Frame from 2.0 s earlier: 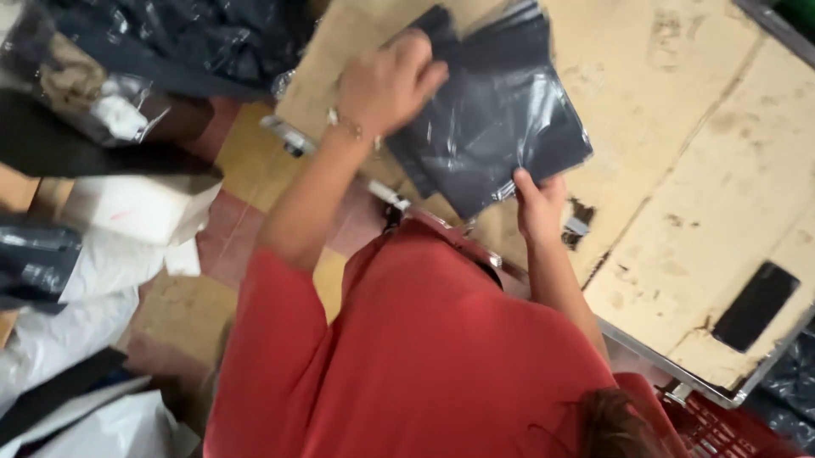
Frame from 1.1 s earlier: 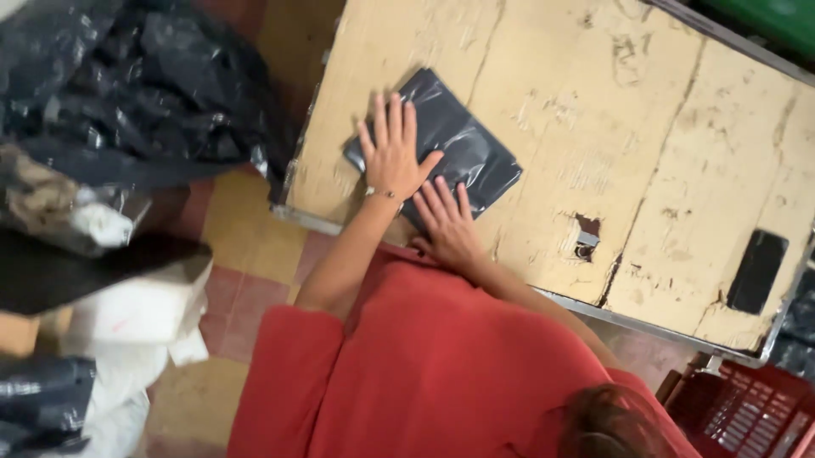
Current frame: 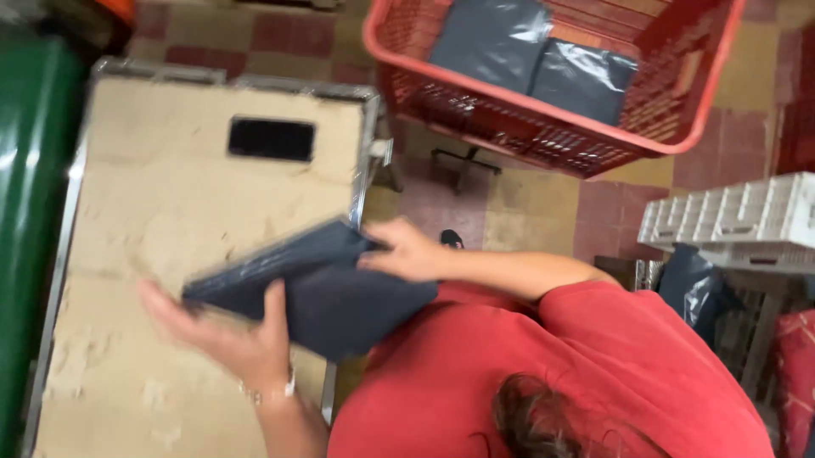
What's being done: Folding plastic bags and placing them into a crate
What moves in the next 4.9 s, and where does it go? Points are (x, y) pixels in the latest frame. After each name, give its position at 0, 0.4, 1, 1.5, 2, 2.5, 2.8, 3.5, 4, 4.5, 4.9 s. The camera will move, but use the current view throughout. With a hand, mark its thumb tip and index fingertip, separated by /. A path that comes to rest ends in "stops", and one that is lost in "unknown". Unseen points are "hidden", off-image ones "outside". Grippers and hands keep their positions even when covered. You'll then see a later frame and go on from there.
folded black plastic bags: (318, 290) outside (477, 53) (462, 38) hidden hidden hidden hidden hidden hidden hidden
black plastic bag: hidden hidden hidden hidden hidden outside outside (164, 289) stops
left hand: (273, 284)/(153, 294) (408, 114)/(407, 103) (368, 207)/(366, 194) (274, 285)/(272, 276) (84, 428)/(94, 421) outside/(12, 449) outside outside outside outside outside
right hand: (356, 262)/(374, 252) outside (496, 53)/(498, 59) (424, 42)/(443, 37) (106, 262)/(116, 259) (4, 222)/(69, 223) (98, 230)/(114, 224) outside (173, 408)/(158, 391) (200, 369)/(195, 348) (226, 357)/(220, 355)

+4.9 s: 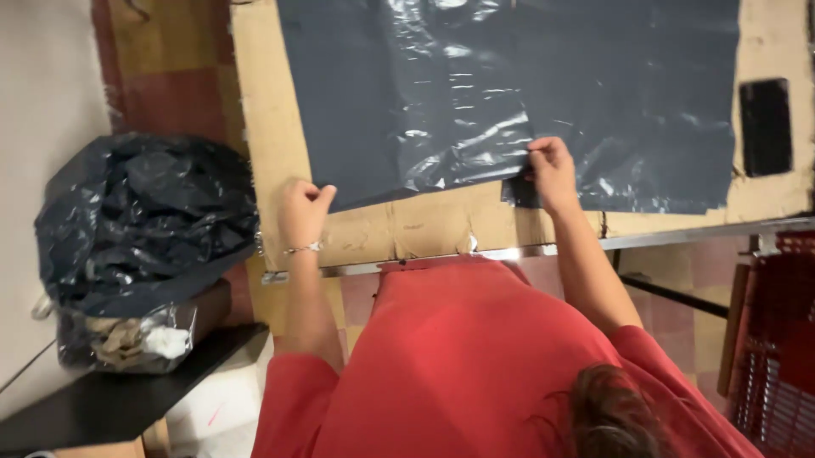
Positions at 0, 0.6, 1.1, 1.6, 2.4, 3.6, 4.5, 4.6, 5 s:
black plastic bag: (405, 95) (411, 106) (414, 112) (418, 113) (418, 108) (414, 94) (430, 161) stops
left hand: (333, 188)/(318, 194) (336, 198)/(328, 197) (342, 204)/(332, 204) (338, 205)/(333, 208) (334, 215)/(326, 216) (319, 79)/(362, 74) (339, 218)/(351, 201) (330, 216)/(341, 202) (368, 241)/(356, 239)
right hand: (534, 153)/(534, 145) (532, 134)/(530, 144) (531, 154)/(526, 148) (535, 143)/(528, 149) (518, 166)/(523, 148) (494, 30)/(498, 11) (538, 183)/(529, 161) (540, 181)/(532, 169) (526, 216)/(519, 205)

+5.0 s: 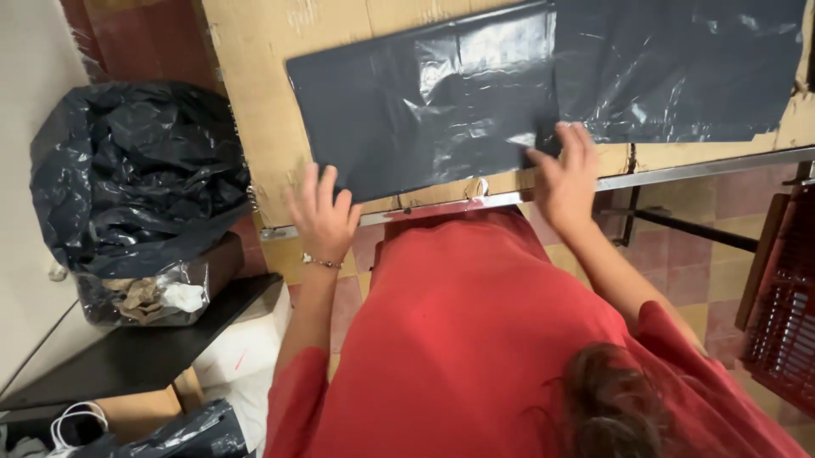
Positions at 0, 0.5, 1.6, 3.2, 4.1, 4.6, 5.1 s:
black plastic bag: (427, 102) (477, 140) (410, 73) stops
black plastic bag: (675, 66) (675, 66) outside (785, 37) outside outside outside
left hand: (361, 200)/(349, 198) (446, 136)/(441, 145) (571, 79)/(555, 38) (570, 138)/(585, 123) outside outside outside
right hand: (535, 165)/(527, 153) (476, 218)/(466, 213) (765, 56)/outside unknown

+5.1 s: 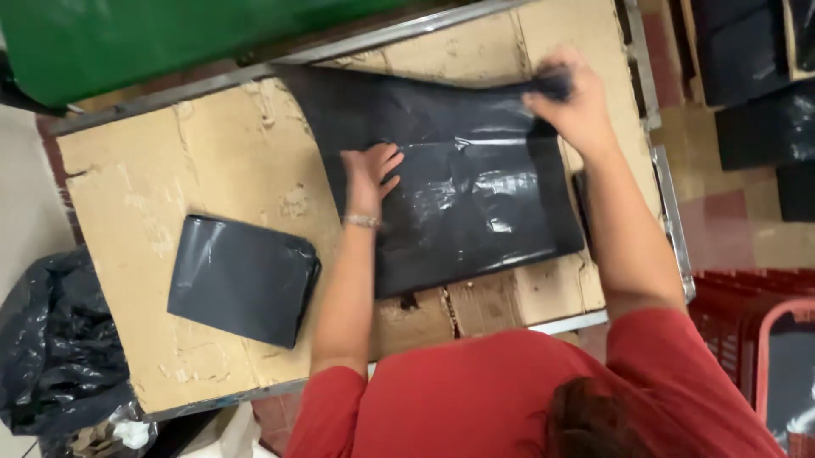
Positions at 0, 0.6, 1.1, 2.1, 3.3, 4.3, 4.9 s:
black plastic bag: (242, 280) (242, 280) (242, 280) (242, 280) (243, 286) outside hidden
black plastic bag: (452, 178) (451, 221) (479, 263) (474, 309) (214, 292) outside (802, 437)
left hand: (371, 165)/(393, 151) (370, 238)/(341, 219) (467, 283)/(457, 281) (389, 337)/(371, 324) (204, 250)/(169, 236) (578, 419)/(585, 409) (271, 218)/(267, 216)
right hand: (521, 95)/(529, 85) (562, 254)/(542, 222) (468, 338)/(452, 311) (486, 261)/(485, 253) (239, 365)/(222, 323) outside (738, 352)/(742, 360)

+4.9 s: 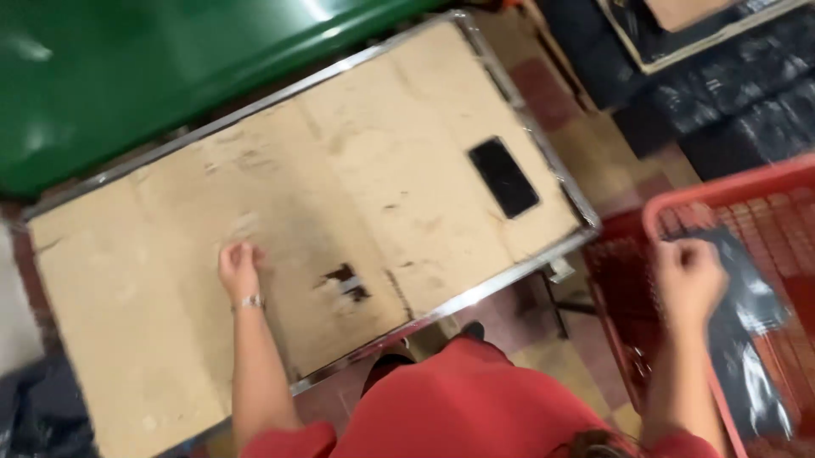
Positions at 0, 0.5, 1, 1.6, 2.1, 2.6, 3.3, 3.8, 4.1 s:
black plastic bag: hidden (68, 65) (90, 151) (105, 420) (160, 263) (161, 274) (175, 262) (181, 262) (159, 266)
black plastic bag: hidden outside (310, 48) (379, 153) stops
left hand: (249, 243)/(246, 243) (133, 158)/(166, 157) (121, 228)/(139, 232) outside (105, 356)/(80, 366) (148, 408)/(147, 416) (227, 286)/(201, 260) (222, 281)/(199, 259) (121, 276)/(142, 264)
right hand: (659, 249)/(666, 255) (313, 76)/(324, 92) (369, 139)/(371, 139) (272, 382)/(276, 375) (262, 232)/(277, 219) (304, 291)/(317, 278) (221, 192)/(252, 174) (223, 170)/(243, 148) (200, 183)/(191, 157)

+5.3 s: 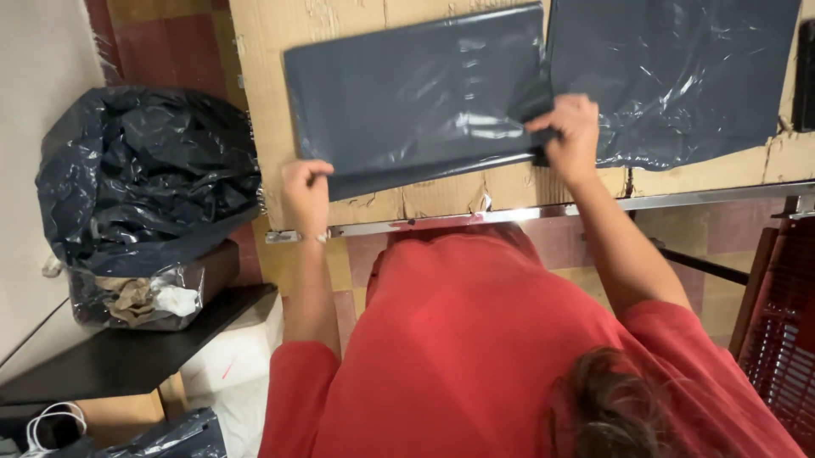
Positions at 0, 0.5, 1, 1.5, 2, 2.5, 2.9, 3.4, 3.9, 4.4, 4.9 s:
black plastic bag: (420, 99) (441, 117) (470, 123) (414, 118) (425, 124) stops
black plastic bag: (669, 76) (669, 76) (669, 76) (665, 53) (683, 28) (680, 45) (736, 22) outside (621, 34) (649, 6) outside
left hand: (319, 175)/(329, 170) (386, 224)/(380, 226) (385, 104)/(387, 113) (391, 96)/(373, 75) (600, 125)/(607, 81) (595, 150)/(598, 92) (577, 127)/(606, 100) outside/(758, 288) outside/(508, 8) (656, 19)/outside outside
right hand: (552, 129)/(531, 125) (427, 197)/(413, 181) (509, 166)/(502, 170) (769, 105)/(800, 97) (740, 96)/(777, 95) (762, 90)/(777, 91) outside outside outside outside outside

